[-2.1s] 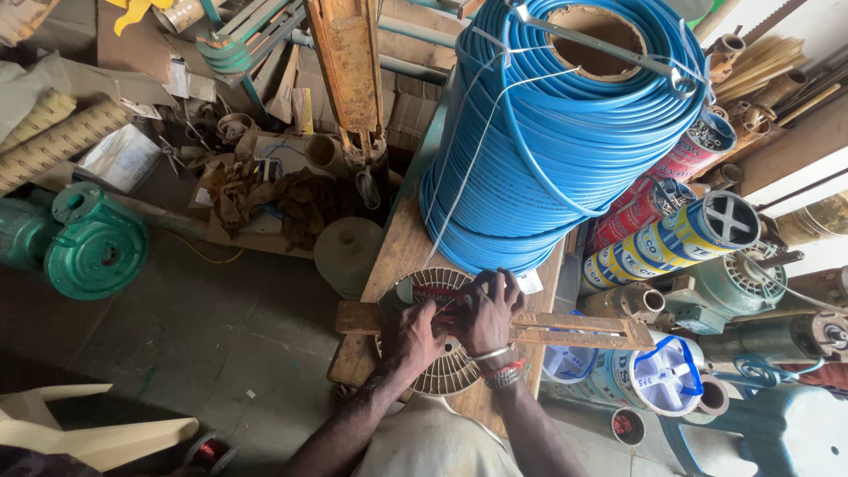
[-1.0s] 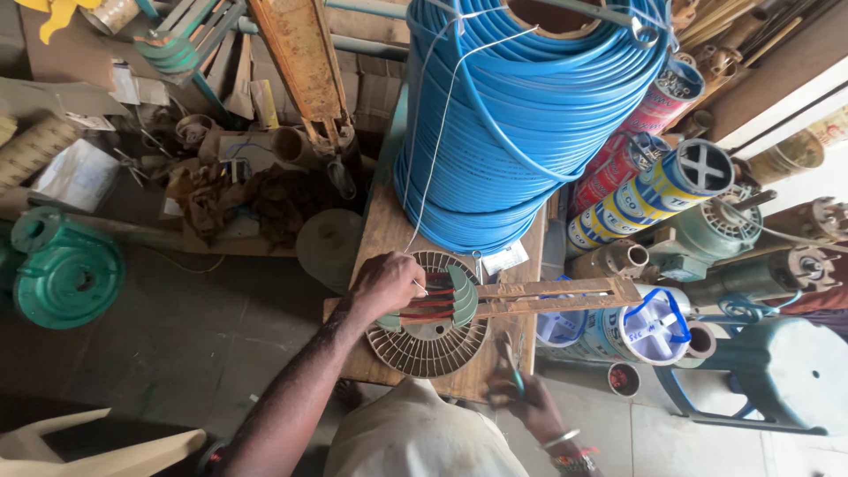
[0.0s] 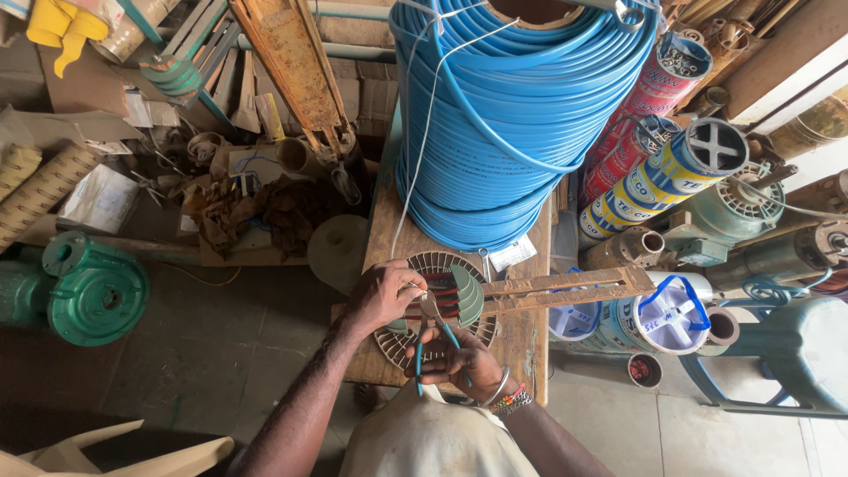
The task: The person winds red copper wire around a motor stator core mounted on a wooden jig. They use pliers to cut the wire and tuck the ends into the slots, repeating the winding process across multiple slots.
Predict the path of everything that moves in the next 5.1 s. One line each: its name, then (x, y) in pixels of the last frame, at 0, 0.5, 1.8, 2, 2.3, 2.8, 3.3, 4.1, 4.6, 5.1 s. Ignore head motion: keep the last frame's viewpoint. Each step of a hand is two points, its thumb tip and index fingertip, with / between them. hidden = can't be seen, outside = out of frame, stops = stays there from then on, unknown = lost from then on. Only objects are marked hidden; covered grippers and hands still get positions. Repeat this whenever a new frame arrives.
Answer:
wooden jig with green former and red copper coils: (453, 297) (453, 297) (453, 297) (453, 297) (448, 295) (449, 294) (448, 294) (443, 292) (434, 286) (425, 284)
blue-handled pliers: (435, 331) (483, 371) (506, 362) stops
thin white tie wire: (423, 146) (434, 155) (437, 161) (426, 149) (425, 150) (434, 155) (432, 150) (440, 151) (433, 135) (429, 137)
left hand: (421, 292)/(418, 289) (406, 266)/(406, 264) (432, 298)/(430, 294) (432, 310)/(422, 315) (419, 310)/(419, 313) (427, 308)/(423, 306) (421, 310)/(424, 305) (427, 312)/(421, 310) (436, 306)/(438, 297) (427, 312)/(417, 307)
right hand: (453, 369)/(423, 336) (493, 391)/(486, 380) (486, 347)/(483, 328) (466, 341)/(467, 325) (454, 344)/(453, 327) (455, 347)/(453, 330) (444, 328)/(442, 311) (450, 318)/(448, 308) (448, 318)/(438, 308) (433, 315)/(417, 298)

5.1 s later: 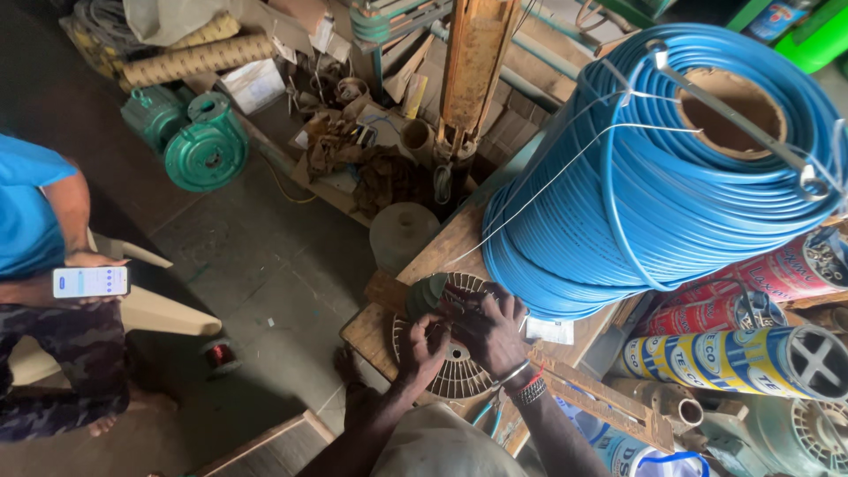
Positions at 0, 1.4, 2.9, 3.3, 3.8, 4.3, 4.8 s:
right hand: (454, 334)/(451, 311) (458, 330)/(468, 309) (454, 326)/(459, 300) (449, 334)/(441, 309) (450, 339)/(438, 308) (450, 336)/(440, 309) (453, 333)/(445, 312)

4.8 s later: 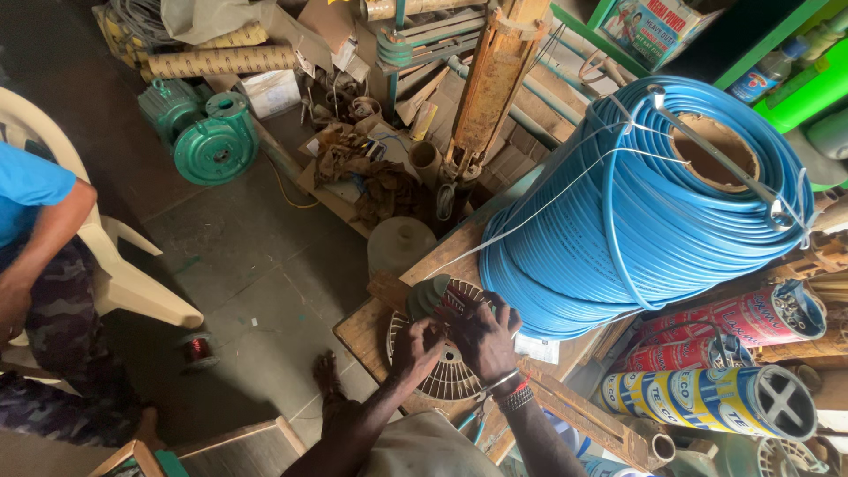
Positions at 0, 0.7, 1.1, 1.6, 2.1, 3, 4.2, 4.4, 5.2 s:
wooden jig with green former and red copper coils: (456, 305) (451, 298) (459, 309) (469, 326) (467, 333) (471, 326) stops
blue-handled pliers: (474, 419) (474, 419) (474, 419) (474, 419) (472, 421) (437, 356) (482, 425) hidden hidden
thin white tie wire: (546, 204) (549, 201) (548, 201) (544, 212) (541, 222) (547, 211) stops
left hand: (446, 330)/(442, 329) (444, 325)/(443, 321) (447, 337)/(444, 331) (437, 334)/(435, 316) (445, 329)/(462, 320) (442, 319)/(437, 315) (438, 296)/(451, 290) (446, 312)/(459, 302) (438, 329)/(433, 329)
right hand: (449, 335)/(444, 313) (447, 330)/(442, 309) (452, 337)/(466, 312) (486, 347)/(487, 338) (446, 431)/(473, 437) (432, 386)/(426, 360) (460, 448)/(475, 430) (458, 395)/(467, 378) (473, 375)/(473, 369)

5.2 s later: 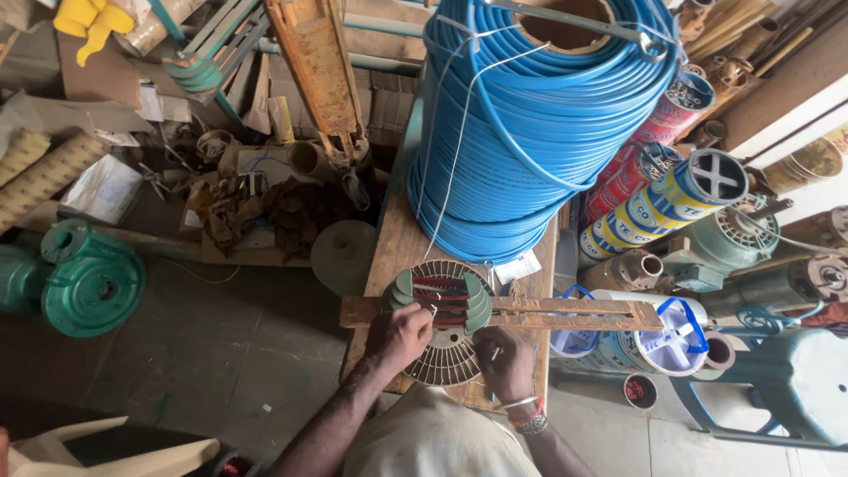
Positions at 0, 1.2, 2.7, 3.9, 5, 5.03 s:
left hand: (428, 322)/(423, 326) (436, 326)/(425, 323) (440, 332)/(437, 330) (450, 311)/(432, 308) (439, 326)/(433, 327) (438, 326)/(433, 326)
right hand: (483, 341)/(479, 335) (455, 339)/(451, 328) (447, 343)/(418, 312) (452, 336)/(445, 328) (451, 327)/(437, 317) (452, 332)/(437, 318)

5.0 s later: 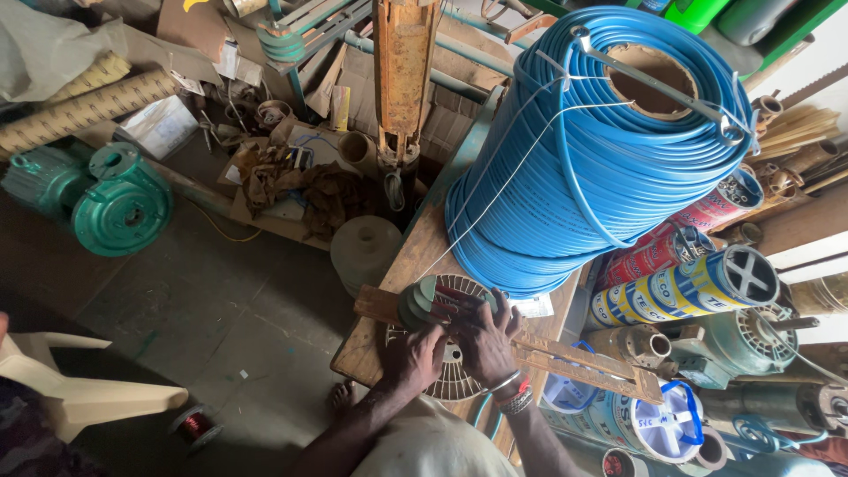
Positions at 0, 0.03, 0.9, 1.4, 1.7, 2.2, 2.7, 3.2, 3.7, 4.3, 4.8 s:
blue-handled pliers: (488, 416) (488, 416) (488, 416) (488, 416) (512, 393) (498, 393) (465, 366) (469, 367) (509, 423) (503, 420) (503, 420)
thin white tie wire: (513, 182) (512, 182) (508, 185) (505, 175) (514, 178) (514, 181) (513, 184) (515, 185) (496, 183) (513, 172) (513, 172)
left hand: (444, 339)/(439, 338) (444, 338)/(439, 338) (443, 346)/(435, 328) (445, 342)/(460, 330) (439, 332)/(433, 336) (435, 335)/(430, 332) (431, 336)/(427, 333) (433, 333)/(428, 331) (321, 207)/(294, 177) (436, 295)/(410, 288) (419, 349)/(405, 306)
right hand: (457, 343)/(446, 330) (457, 348)/(447, 330) (465, 342)/(466, 327) (481, 415)/(504, 411) (477, 411)/(494, 396) (467, 430)/(462, 410) (448, 405)/(426, 374) (443, 394)/(443, 388) (509, 449)/(505, 437) (543, 379)/(564, 339) (539, 351)/(570, 328)

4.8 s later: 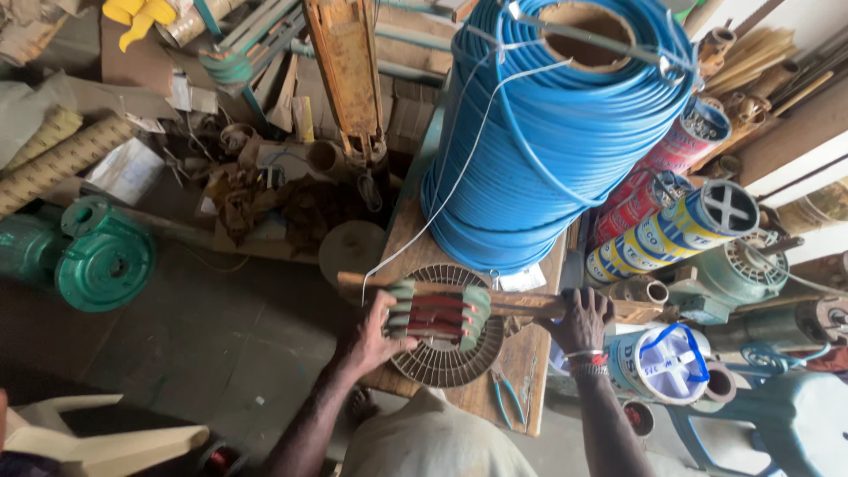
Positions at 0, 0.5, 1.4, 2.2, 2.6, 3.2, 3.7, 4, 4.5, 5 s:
wooden jig with green former and red copper coils: (448, 313) (449, 317) (448, 315) (435, 314) (442, 311) (441, 315) (467, 306) (473, 306) (451, 314) (452, 313)
left hand: (416, 343)/(395, 303) (414, 344)/(399, 313) (417, 342)/(394, 302) (405, 298)/(408, 272) (404, 308)/(396, 273) (400, 306)/(386, 279) (402, 330)/(396, 315) (412, 310)/(412, 301) (428, 333)/(417, 333) (404, 229)/(402, 234)
right hand: (536, 321)/(562, 293) (542, 311)/(557, 300) (509, 314)/(509, 300) (478, 365)/(479, 358) (484, 373)/(498, 371) (489, 377)/(495, 349) (507, 367)/(500, 351) (508, 372)/(497, 364) (509, 350)/(507, 329) (515, 346)/(504, 325)

